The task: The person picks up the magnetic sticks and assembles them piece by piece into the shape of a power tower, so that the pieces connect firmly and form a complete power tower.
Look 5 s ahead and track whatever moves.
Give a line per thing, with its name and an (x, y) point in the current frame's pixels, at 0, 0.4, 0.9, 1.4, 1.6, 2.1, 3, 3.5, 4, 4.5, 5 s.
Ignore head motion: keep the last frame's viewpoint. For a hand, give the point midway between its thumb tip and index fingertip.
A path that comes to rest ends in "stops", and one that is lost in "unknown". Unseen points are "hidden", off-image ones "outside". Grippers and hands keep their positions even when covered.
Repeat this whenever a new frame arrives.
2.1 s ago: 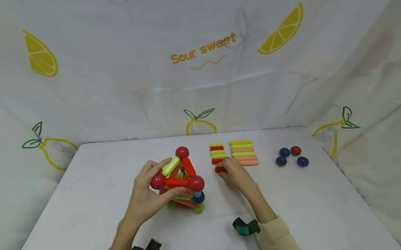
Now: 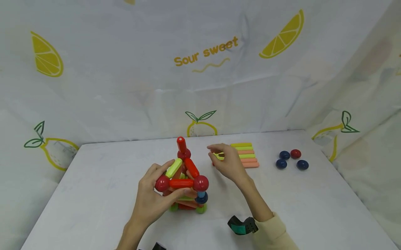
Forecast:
short red magnetic stick: hidden (218, 164) (219, 169) (214, 147) (212, 146) (205, 163) (202, 173) (202, 173) (209, 169) (210, 167) (211, 167)
short lime green magnetic stick: (217, 159) (217, 159) (217, 159) (217, 159) (217, 159) (217, 159) (217, 159) (216, 160) (220, 168) (223, 147) (219, 147)
left hand: (186, 176) (186, 175) (187, 175) (188, 175) (188, 175) (189, 175) (183, 179) (179, 183) (184, 186) (183, 181) (182, 180)
right hand: (212, 152) (221, 166) (221, 172) (215, 149) (214, 148) (208, 164) (220, 153) (219, 162) (223, 171) (226, 149) (224, 150)

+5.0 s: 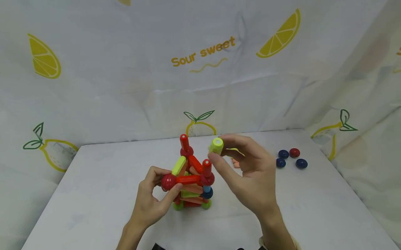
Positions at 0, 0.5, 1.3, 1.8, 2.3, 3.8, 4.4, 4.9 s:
short lime green magnetic stick: (216, 147) (164, 172) stops
dark blue magnetic ball: (281, 162) (281, 162) (281, 162) (281, 162) hidden (274, 163) (247, 140) (204, 126)
right hand: (220, 150) (166, 178) (165, 174) (182, 183) (254, 150) (277, 163) (248, 142) (205, 129)

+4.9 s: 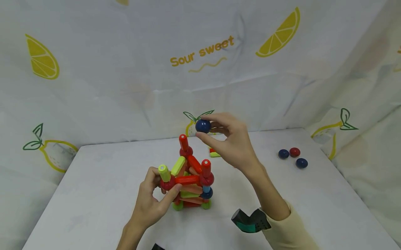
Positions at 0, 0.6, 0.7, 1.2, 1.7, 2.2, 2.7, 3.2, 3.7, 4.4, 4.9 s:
dark blue magnetic ball: (203, 126) (183, 130) stops
dark blue magnetic ball: (283, 153) (283, 153) (283, 153) (283, 153) (283, 153) (283, 153) (285, 154) (280, 160) (263, 147) (209, 151) (206, 158)
right hand: (204, 129) (184, 133) (184, 134) (199, 128) (248, 139) (282, 150) (287, 156) (281, 160) (263, 149) (208, 157) (208, 163)

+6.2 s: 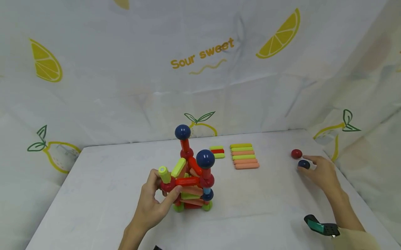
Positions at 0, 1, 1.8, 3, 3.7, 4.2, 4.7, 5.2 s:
magnetic stick-and-ball tower: (189, 181) hidden (188, 181) (186, 180) (181, 177) (188, 181) stops
dark blue magnetic ball: (304, 165) (308, 170) (292, 145) (161, 158) (159, 163) stops
right hand: (308, 165) (312, 171) (296, 146) (169, 166) (159, 166) (245, 143) (250, 166) (248, 176)

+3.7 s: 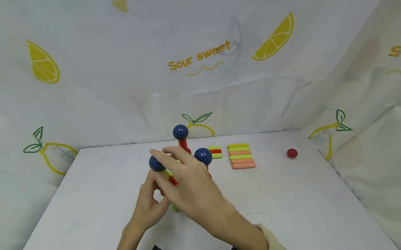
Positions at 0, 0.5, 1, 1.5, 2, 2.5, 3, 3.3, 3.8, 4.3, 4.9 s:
magnetic stick-and-ball tower: (179, 177) (187, 181) (186, 181) (186, 180) (186, 181) (186, 181) (186, 181) (185, 177) stops
long peach magnetic stick: (244, 166) (244, 166) (241, 166) (241, 172) (239, 175) (240, 160) (203, 181) (182, 183) (179, 174) stops
right hand: (157, 166) (242, 142) (247, 166) (245, 175) (241, 175) (240, 164) (212, 188) (187, 185) (183, 180) stops

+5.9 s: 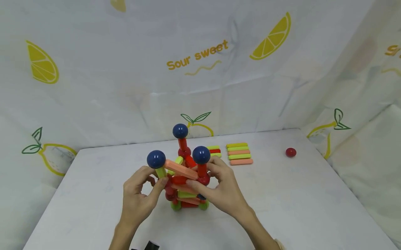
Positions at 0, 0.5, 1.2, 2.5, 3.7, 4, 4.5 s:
short red magnetic stick: (182, 144) (196, 147) (205, 172) (203, 173) stops
short red magnetic stick: (202, 170) (194, 182) (169, 194) (164, 193) (162, 184) (162, 183) (160, 180)
short lime green magnetic stick: (161, 172) (162, 161) hidden (177, 152) (181, 149) stops
dark blue magnetic ball: (180, 131) (195, 135) (205, 160) (202, 160) stops
dark blue magnetic ball: (201, 155) (193, 167) (166, 180) (162, 178) (158, 170) stops
dark blue magnetic ball: (156, 159) (159, 147) (175, 141) (174, 140) (178, 136) stops
long peach magnetic stick: (181, 169) (176, 168) (173, 161) stops
long peach magnetic stick: (241, 162) (241, 162) (241, 162) (239, 162) (243, 170) (241, 168) (235, 160)
left hand: (168, 174) (167, 170) (184, 182) (176, 172) (176, 169) (168, 176) (166, 178)
right hand: (194, 174) (191, 190) (178, 214) (240, 168) (246, 175) (243, 171) (230, 160)

